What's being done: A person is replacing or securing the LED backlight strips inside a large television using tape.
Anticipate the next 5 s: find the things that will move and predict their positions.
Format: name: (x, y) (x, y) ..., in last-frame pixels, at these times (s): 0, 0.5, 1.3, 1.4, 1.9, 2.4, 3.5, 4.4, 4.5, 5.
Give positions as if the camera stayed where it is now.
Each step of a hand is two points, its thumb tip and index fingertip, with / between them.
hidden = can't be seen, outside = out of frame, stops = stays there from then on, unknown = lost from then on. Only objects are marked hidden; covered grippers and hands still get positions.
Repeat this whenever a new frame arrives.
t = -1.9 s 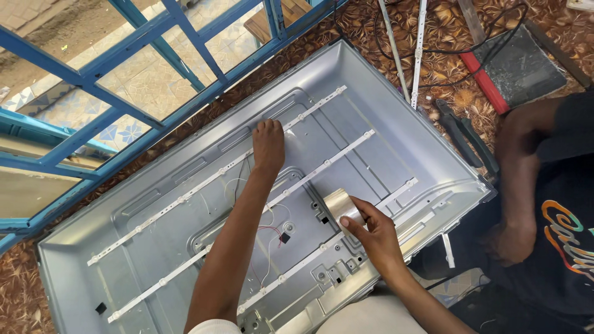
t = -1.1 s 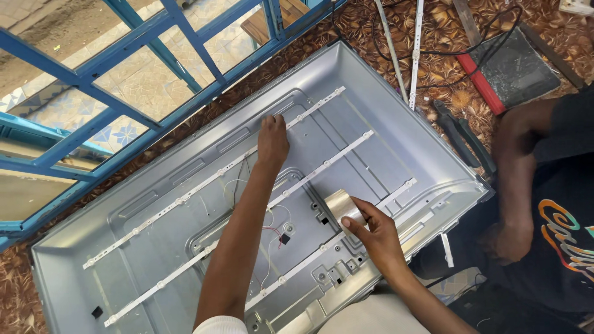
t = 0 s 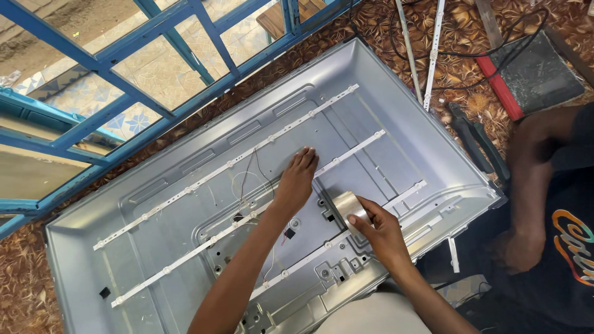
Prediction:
left hand: (307, 174)/(317, 158) (318, 164)/(323, 164) (319, 163)/(319, 162) (318, 164)/(319, 163) (315, 169)/(316, 161) (321, 163)/(316, 158) (323, 166)/(321, 161) (321, 174)/(323, 163) (322, 175)/(323, 162) (326, 178)/(327, 164)

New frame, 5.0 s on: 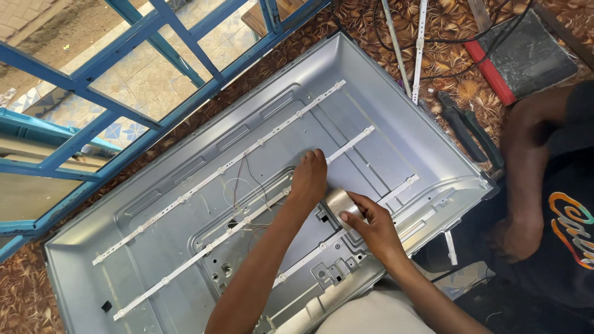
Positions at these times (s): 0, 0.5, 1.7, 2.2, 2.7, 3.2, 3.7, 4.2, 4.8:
left hand: (317, 181)/(317, 166) (319, 174)/(315, 170) (304, 187)/(305, 179) (308, 198)/(320, 177) (314, 196)/(323, 176) (313, 197)/(322, 175) (316, 197)/(322, 176) (315, 199)/(321, 179) (310, 203)/(320, 182)
right hand: (340, 218)/(343, 193) (339, 220)/(342, 194) (337, 222)/(341, 196) (342, 220)/(344, 194) (338, 219)/(340, 195) (357, 192)/(350, 185) (320, 172)/(318, 168) stops

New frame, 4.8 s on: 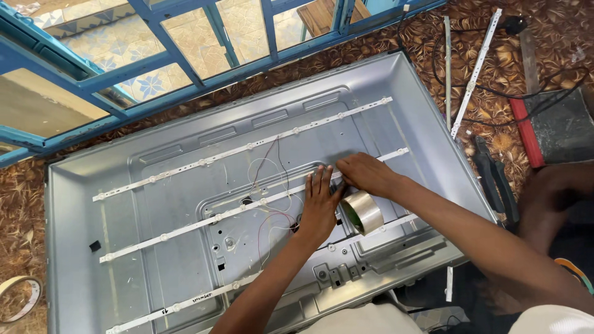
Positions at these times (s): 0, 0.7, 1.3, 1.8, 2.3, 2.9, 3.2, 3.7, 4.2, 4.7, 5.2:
roll of clear tape: (361, 212) (361, 212) (361, 212) (361, 213) (383, 256) (381, 255) (382, 256) (381, 255) (382, 256) (389, 268) (388, 265)
left hand: (329, 202)/(345, 184) (335, 202)/(350, 183) (335, 199)/(347, 182) (335, 202)/(346, 183) (332, 203)/(345, 181) (361, 225)/(358, 187) (355, 215)/(360, 191) (362, 246)/(367, 210) (359, 227)/(368, 211) (362, 220)/(365, 216) (364, 215)/(365, 220)
right hand: (345, 178)/(346, 174) (346, 176)/(349, 174) (348, 173)/(350, 175) (366, 223)/(371, 195) (386, 249)/(385, 232) (386, 251)/(383, 235) (387, 252)/(383, 234) (387, 250)/(382, 232) (384, 261)/(393, 237) (393, 256)/(389, 244) (388, 255)/(385, 242)

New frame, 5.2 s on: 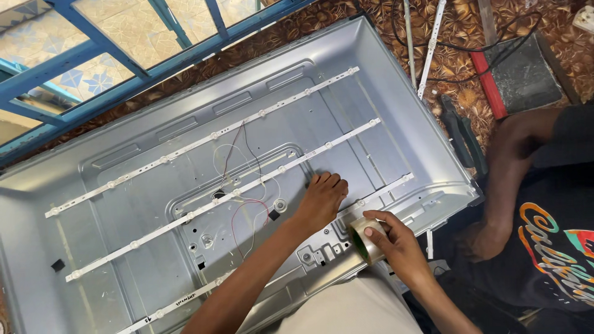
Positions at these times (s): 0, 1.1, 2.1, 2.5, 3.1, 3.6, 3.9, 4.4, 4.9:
roll of clear tape: (368, 238) (368, 237) (371, 237) (369, 237) (369, 235) (367, 236) (367, 239) (376, 257) (379, 257)
left hand: (340, 193)/(342, 197) (345, 205)/(341, 205) (340, 209)/(345, 205) (335, 216)/(341, 203) (342, 211)/(342, 206) (335, 213)/(340, 211) (333, 214)/(339, 208) (331, 222)/(342, 210) (341, 218)/(346, 210)
right hand: (367, 230)/(363, 217) (368, 214)/(362, 202) (370, 211)/(361, 204) (367, 212)/(357, 204) (365, 210)/(355, 203) (367, 241)/(373, 213) (365, 246)/(373, 217) (381, 245)/(376, 231) (378, 216)/(378, 233)

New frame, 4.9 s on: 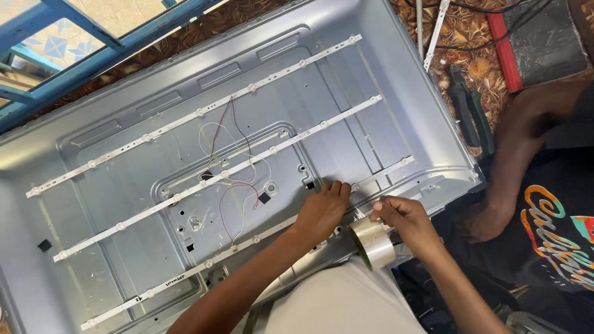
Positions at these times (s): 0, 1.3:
right hand: (373, 203)/(373, 220) (358, 201)/(363, 206)

